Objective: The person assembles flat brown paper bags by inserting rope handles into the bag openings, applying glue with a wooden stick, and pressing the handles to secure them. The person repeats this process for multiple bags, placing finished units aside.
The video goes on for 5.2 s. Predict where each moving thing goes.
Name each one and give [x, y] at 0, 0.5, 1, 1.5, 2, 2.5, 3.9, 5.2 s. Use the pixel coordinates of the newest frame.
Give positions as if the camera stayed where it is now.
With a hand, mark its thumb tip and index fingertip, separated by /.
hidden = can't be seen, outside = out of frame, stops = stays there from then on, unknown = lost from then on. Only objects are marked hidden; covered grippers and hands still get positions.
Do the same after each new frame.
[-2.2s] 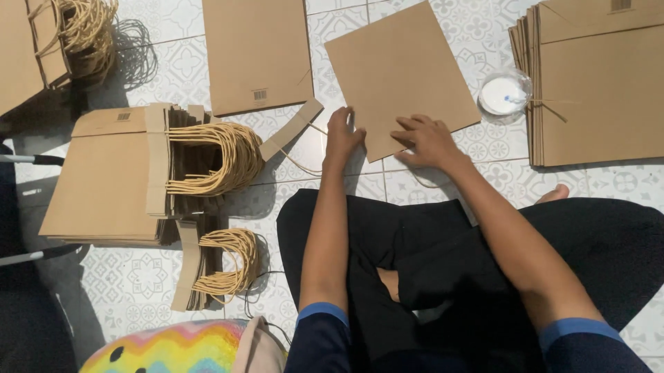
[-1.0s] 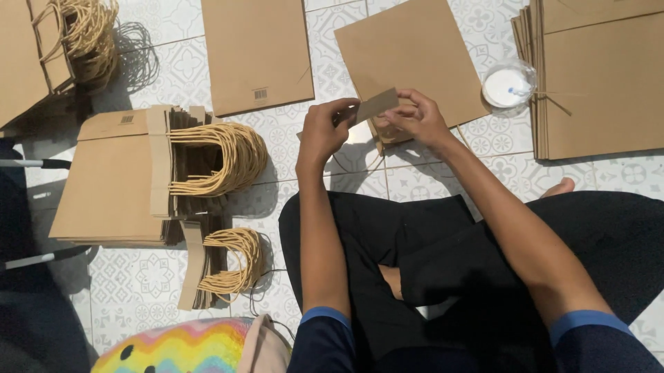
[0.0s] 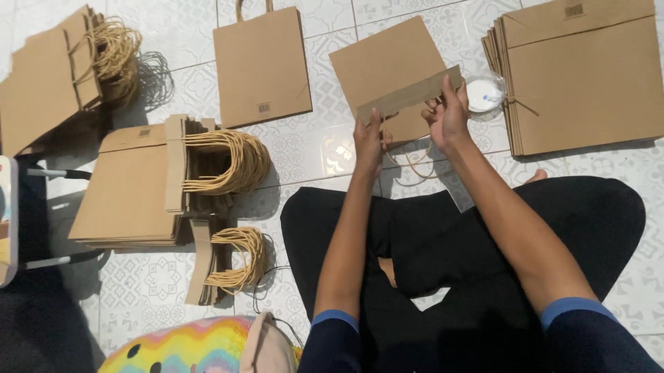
rope handle with cardboard strip: [409, 99] [379, 107] [369, 104] [377, 84] [393, 78] [405, 83] [412, 83] [416, 83]
wooden glue stick: [510, 100] [510, 100] [510, 100] [510, 100] [518, 94] [523, 86] [546, 53] [441, 68]
left hand: [375, 111]/[372, 107] [343, 117]/[344, 118] [339, 121]/[341, 122] [341, 106]/[345, 107] [354, 97]/[370, 96] [362, 95]/[377, 95] [373, 95]/[390, 96] [377, 98]/[398, 104]
right hand: [447, 73]/[446, 77] [431, 145]/[433, 127] [468, 126]/[476, 125] [498, 107]/[501, 116] [532, 88]/[527, 93] [532, 84]/[535, 74] [562, 52]/[569, 45] [457, 64]/[461, 58]

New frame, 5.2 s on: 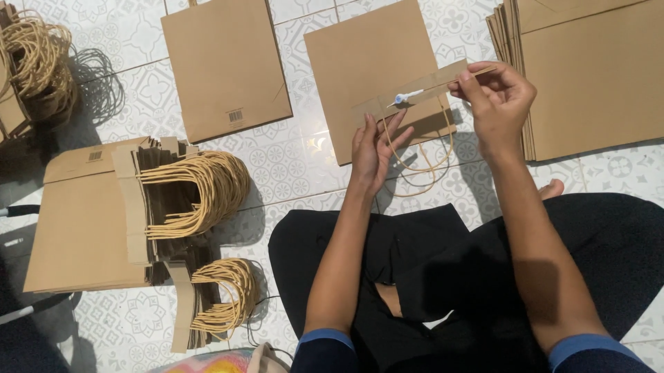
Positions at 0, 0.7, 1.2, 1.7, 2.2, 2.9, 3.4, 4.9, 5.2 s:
wooden glue stick: [444, 84] [467, 72] [431, 88] [458, 76] [428, 91] [437, 86] [462, 78] [472, 72] [429, 91]
left hand: [364, 115]/[389, 117] [362, 114]/[385, 113] [366, 114]/[392, 109] [356, 114]/[382, 103] [363, 115]/[390, 107] [361, 115]/[383, 107] stops
right hand: [464, 76]/[469, 68] [490, 64]/[498, 57] [449, 81]/[454, 74] [481, 67]/[488, 59] [445, 83]/[449, 75] [457, 78]/[464, 70] [479, 70]/[486, 61] [494, 65]/[500, 59] [444, 86]/[451, 78]

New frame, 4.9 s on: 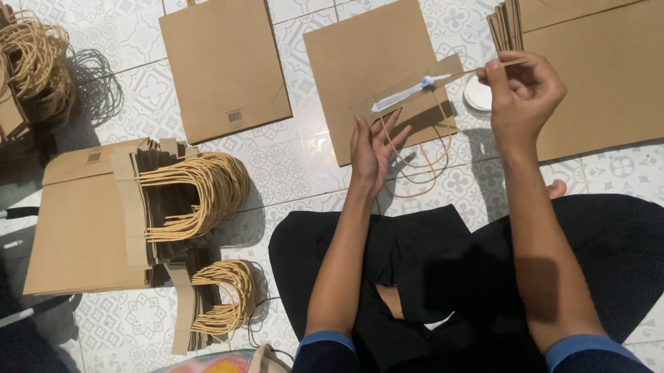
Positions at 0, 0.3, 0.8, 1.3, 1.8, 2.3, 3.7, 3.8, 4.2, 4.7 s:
wooden glue stick: [473, 72] [429, 90] [450, 81] [431, 92] [436, 88] [421, 97] [431, 91] [444, 85] [462, 78] [466, 77]
right hand: [494, 64]/[501, 58] [445, 85]/[451, 77] [467, 74]/[473, 65] [448, 84]/[455, 70] [453, 80]/[461, 68] [436, 90]/[443, 80] [447, 82]/[453, 72] [459, 77]/[467, 65] [479, 70]/[487, 59] [482, 70]/[489, 58]

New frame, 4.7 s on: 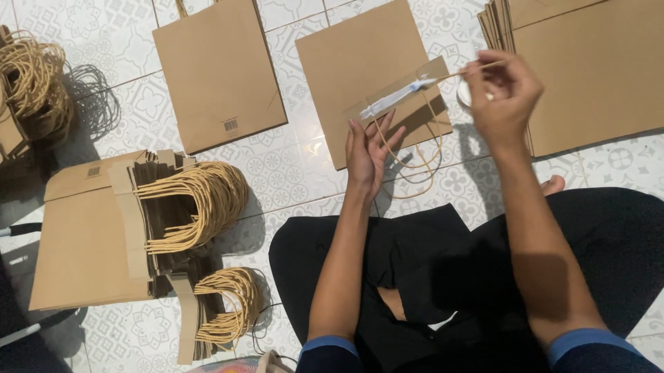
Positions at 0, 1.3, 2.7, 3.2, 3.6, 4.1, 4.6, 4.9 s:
wooden glue stick: [458, 74] [467, 67] [473, 63] [457, 72] [482, 59] [480, 64] [468, 79] [472, 72]
right hand: [473, 66]/[480, 54] [486, 58]/[495, 45] [491, 56]/[503, 47] [468, 68]/[477, 57] [503, 50]/[513, 44] [485, 60]/[495, 59] [451, 80]/[457, 79] [472, 71]/[483, 68]

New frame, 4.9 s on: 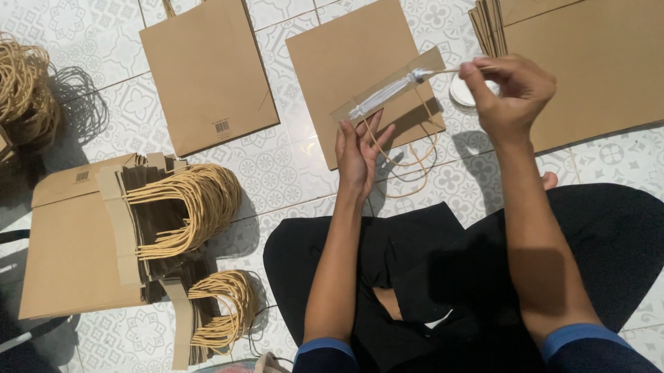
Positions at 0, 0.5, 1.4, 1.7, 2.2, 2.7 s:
wooden glue stick: [464, 70] [457, 77] [458, 72] [441, 81] [444, 77] [462, 71]
right hand: [464, 69]/[475, 66] [444, 77]/[452, 73] [460, 68]/[468, 64] [436, 80]/[443, 77] [449, 72]/[455, 70] [460, 68]/[468, 63]

